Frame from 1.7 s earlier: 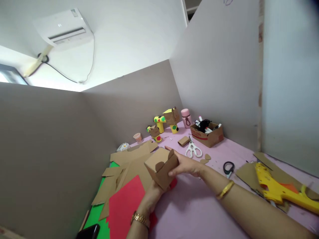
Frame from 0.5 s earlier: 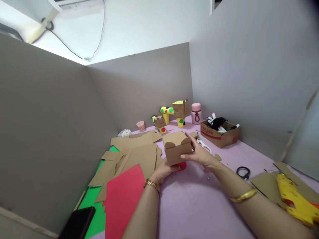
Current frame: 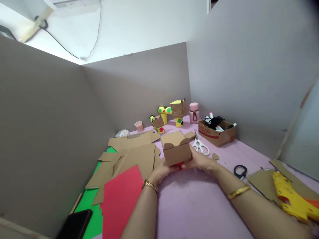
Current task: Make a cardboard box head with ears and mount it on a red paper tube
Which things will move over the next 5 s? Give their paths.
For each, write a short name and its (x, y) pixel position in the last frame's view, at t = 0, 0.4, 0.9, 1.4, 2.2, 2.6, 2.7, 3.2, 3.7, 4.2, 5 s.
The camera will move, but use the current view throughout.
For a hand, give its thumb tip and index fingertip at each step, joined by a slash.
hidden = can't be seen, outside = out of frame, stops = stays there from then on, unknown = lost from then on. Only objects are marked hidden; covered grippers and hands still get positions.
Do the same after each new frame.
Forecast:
cardboard box head with ears: (176, 149) (176, 148) (183, 133) (176, 147) (175, 148) stops
red paper tube: (179, 166) (180, 166) (176, 159) (180, 165) stops
left hand: (181, 169)/(179, 154) (181, 169)/(179, 153) (181, 168)/(179, 154) (181, 167)/(179, 151) (180, 168)/(179, 156) (182, 168)/(180, 155) (181, 168)/(180, 156) (169, 174)/(169, 149) (174, 155)/(155, 136) (172, 155)/(155, 138) (173, 160)/(154, 140)
right hand: (182, 168)/(180, 139) (185, 162)/(184, 133) (188, 137)/(188, 126) (179, 152)/(186, 130) (178, 170)/(174, 156) (175, 162)/(173, 155) (175, 160)/(173, 155) (175, 158)/(172, 154) (175, 159)/(172, 153) (175, 159)/(172, 154) (176, 159)/(172, 156)

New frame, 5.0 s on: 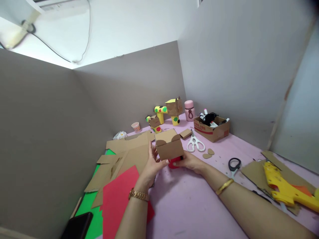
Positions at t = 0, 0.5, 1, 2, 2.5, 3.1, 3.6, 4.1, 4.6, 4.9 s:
cardboard box head with ears: (169, 145) (169, 146) (169, 146) (170, 146) (169, 146) (169, 146) (168, 147) (168, 147) (184, 140) (178, 142)
red paper tube: (175, 163) (173, 162) (174, 162) (175, 164) (175, 164) (175, 164) (174, 165) (175, 165) (170, 161) (166, 165)
left hand: (169, 159)/(150, 140) (176, 164)/(171, 152) (175, 162)/(172, 152) (179, 160)/(175, 150) (178, 160)/(174, 150) (178, 161)/(174, 150) (178, 162)/(173, 150) (177, 161)/(172, 148) (175, 160)/(168, 149) (172, 162)/(164, 152)
right hand: (172, 157)/(168, 155) (172, 159)/(168, 155) (173, 159)/(169, 154) (173, 160)/(169, 155) (176, 167)/(170, 151) (175, 169)/(170, 148) (179, 171)/(169, 148) (173, 154)/(176, 129) (184, 145)/(194, 130) (180, 148)/(188, 133)

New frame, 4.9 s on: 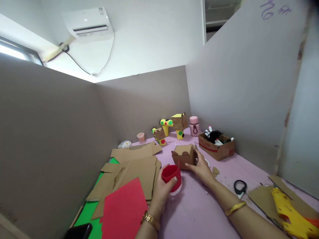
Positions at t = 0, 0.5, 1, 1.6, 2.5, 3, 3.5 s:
red paper tube: (171, 179) (173, 183) (176, 186) (174, 190) (182, 192) (176, 188) (177, 188)
left hand: (178, 177)/(170, 165) (179, 187)/(165, 169) (176, 188)/(163, 168) (181, 198)/(170, 169) (191, 204)/(176, 170) (185, 195)/(174, 173) (184, 196)/(173, 171)
right hand: (186, 163)/(194, 148) (190, 177)/(188, 163) (186, 190)/(186, 176) (183, 189)/(179, 175) (178, 176)/(180, 178) (178, 171)/(177, 175) (179, 183)/(181, 186)

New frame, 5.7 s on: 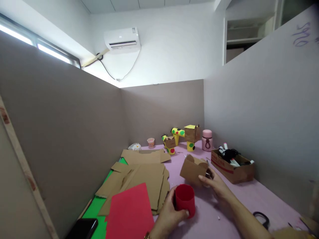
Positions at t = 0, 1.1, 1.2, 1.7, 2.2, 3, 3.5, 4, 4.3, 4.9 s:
red paper tube: (185, 201) (192, 206) (191, 205) (191, 203) (192, 204) (191, 204) (189, 205) (188, 210) stops
left hand: (189, 215)/(184, 187) (192, 208)/(184, 184) (192, 207)/(184, 184) (193, 204)/(185, 184) (192, 202)/(183, 182) (192, 207)/(185, 185) (188, 211)/(186, 186) (183, 219)/(185, 187) (188, 223)/(187, 191) (190, 220)/(186, 190)

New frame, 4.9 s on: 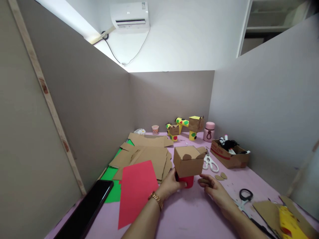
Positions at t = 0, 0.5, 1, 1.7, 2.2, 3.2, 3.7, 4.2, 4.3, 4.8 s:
right hand: (206, 190)/(200, 176) (207, 191)/(199, 175) (199, 178)/(198, 175) (199, 179)/(198, 175) (208, 190)/(199, 175) (179, 165)/(211, 154) (184, 167)/(214, 154) (203, 166)/(224, 159) (207, 167)/(227, 161) (207, 174)/(216, 167)

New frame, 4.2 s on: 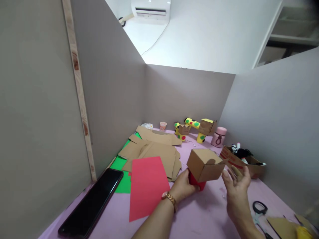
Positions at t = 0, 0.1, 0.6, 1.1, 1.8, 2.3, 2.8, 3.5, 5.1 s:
cardboard box head with ears: (206, 165) (206, 165) (206, 162) (205, 161) (205, 160) (205, 160) (205, 159) (216, 157) (226, 162)
red paper tube: (197, 182) (197, 182) (198, 180) (200, 180) (200, 180) (200, 179) (201, 179) hidden outside
right hand: (224, 170)/(245, 166) (228, 172)/(247, 168) (224, 179)/(231, 173) (215, 182)/(223, 171) (221, 181)/(223, 173) (223, 183)/(225, 173) (223, 182)/(226, 172) (201, 162)/(230, 154) outside

